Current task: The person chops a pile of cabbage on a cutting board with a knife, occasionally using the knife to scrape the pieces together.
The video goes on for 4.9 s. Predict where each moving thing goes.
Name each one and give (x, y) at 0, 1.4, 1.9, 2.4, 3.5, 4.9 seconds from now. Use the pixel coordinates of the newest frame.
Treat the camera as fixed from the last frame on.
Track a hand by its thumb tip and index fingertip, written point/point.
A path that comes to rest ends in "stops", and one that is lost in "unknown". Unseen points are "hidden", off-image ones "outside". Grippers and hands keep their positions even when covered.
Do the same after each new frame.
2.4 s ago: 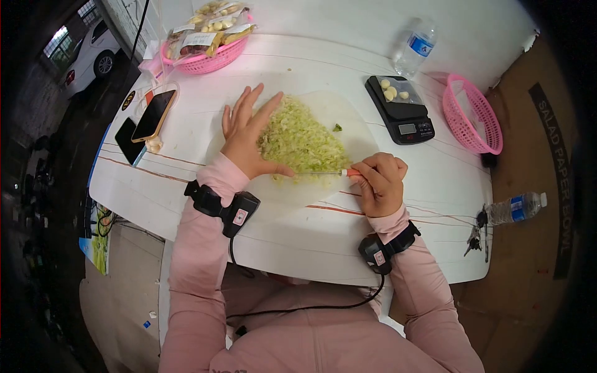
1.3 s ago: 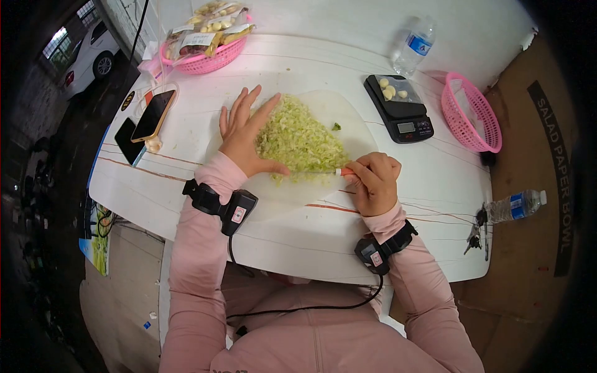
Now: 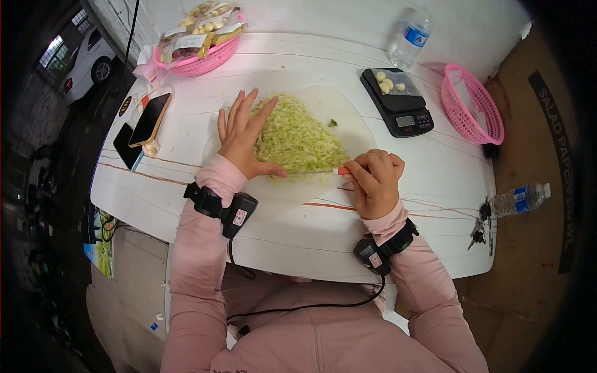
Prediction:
small knife with orange-red handle: (331, 171) (332, 170) (339, 163) (330, 150) (327, 154) (336, 152)
right hand: (348, 177)/(347, 165) (345, 175)/(343, 167) (354, 170)/(352, 160) (342, 172)/(334, 163) (344, 174)/(331, 167) (351, 172)/(341, 165)

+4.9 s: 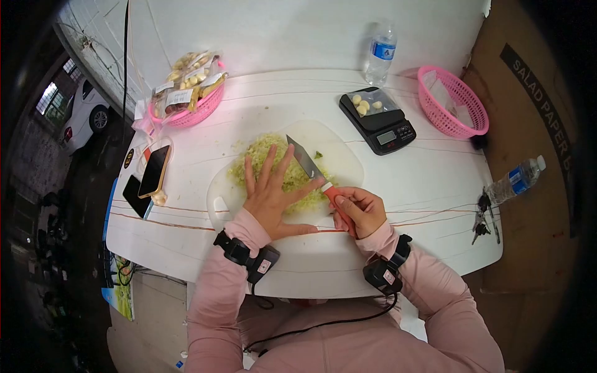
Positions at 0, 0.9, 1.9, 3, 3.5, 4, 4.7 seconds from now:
left hand: (316, 233)/(322, 184) (318, 231)/(319, 182) (314, 219)/(313, 168) (324, 234)/(330, 184) (328, 232)/(331, 185) (324, 227)/(328, 181) unknown
right hand: (338, 198)/(329, 193) (337, 199)/(329, 193) (336, 201)/(328, 195) (339, 204)/(342, 186) (334, 208)/(336, 191) stops

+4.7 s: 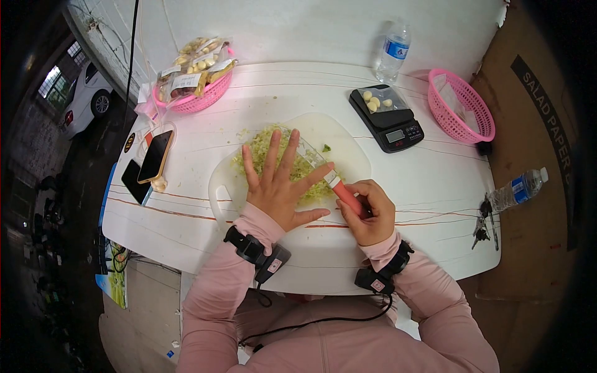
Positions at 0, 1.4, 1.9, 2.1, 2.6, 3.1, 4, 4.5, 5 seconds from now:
small knife with orange-red handle: (329, 176) (341, 173) (340, 172) (347, 169) stops
right hand: (342, 203)/(346, 188) (354, 200)/(360, 187) (351, 199)/(356, 186) (356, 191)/(359, 182) stops

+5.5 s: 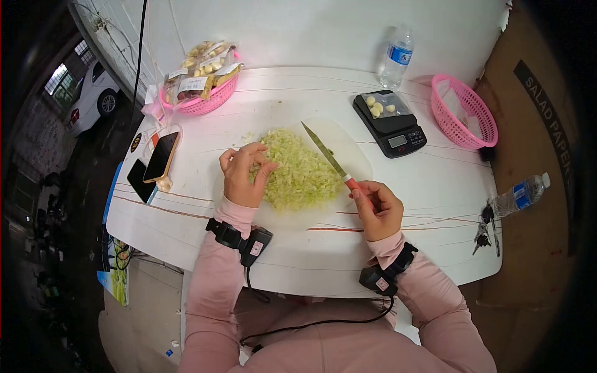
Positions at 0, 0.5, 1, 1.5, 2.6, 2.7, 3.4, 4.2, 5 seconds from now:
small knife with orange-red handle: (343, 173) (342, 174) (341, 175) (341, 176) (363, 175) (363, 182) (351, 196) (341, 193) (332, 197)
left hand: (271, 166)/(266, 152) (275, 168)/(271, 152) (268, 163)/(270, 141) (273, 163)/(263, 136) (262, 155)/(261, 159) (258, 153)/(260, 156) (244, 148)/(255, 150) (228, 146)/(242, 147) (195, 150)/(219, 146)
right hand: (354, 193)/(355, 186) (354, 192)/(354, 186) (353, 195)/(354, 188) (353, 195)/(353, 188) (378, 179)/(377, 170) (379, 181)/(378, 172) (370, 192)/(363, 186) (361, 194)/(355, 187) (353, 201)/(349, 191)

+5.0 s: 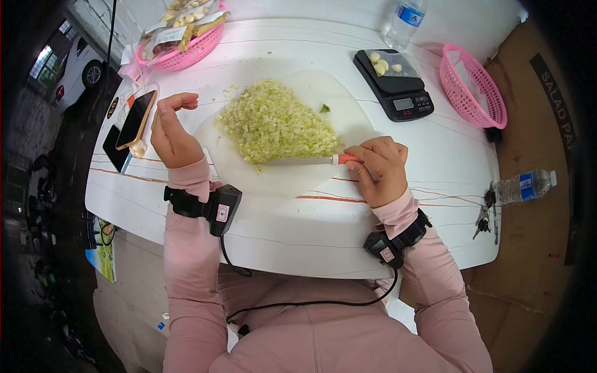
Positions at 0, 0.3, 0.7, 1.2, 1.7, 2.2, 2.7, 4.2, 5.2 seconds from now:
small knife with orange-red handle: (327, 160) (323, 161) (328, 158) (356, 138) (385, 139) (370, 149) (359, 139) (357, 131) (354, 139)
left hand: (160, 104)/(191, 98) (160, 105)/(192, 99) (169, 102)/(199, 100) (175, 102)/(204, 103) (185, 99)/(210, 103) (235, 105)/(237, 95) (241, 108)/(239, 94) (254, 120)/(255, 107) (255, 120)/(254, 106)
right hand: (351, 166)/(348, 154) (345, 169)/(342, 157) (351, 165)/(348, 153) (377, 146)/(374, 136) (398, 142)/(399, 132) (383, 152)/(383, 139) (372, 144)/(374, 132) (371, 140)/(377, 131) (370, 146)/(375, 135)

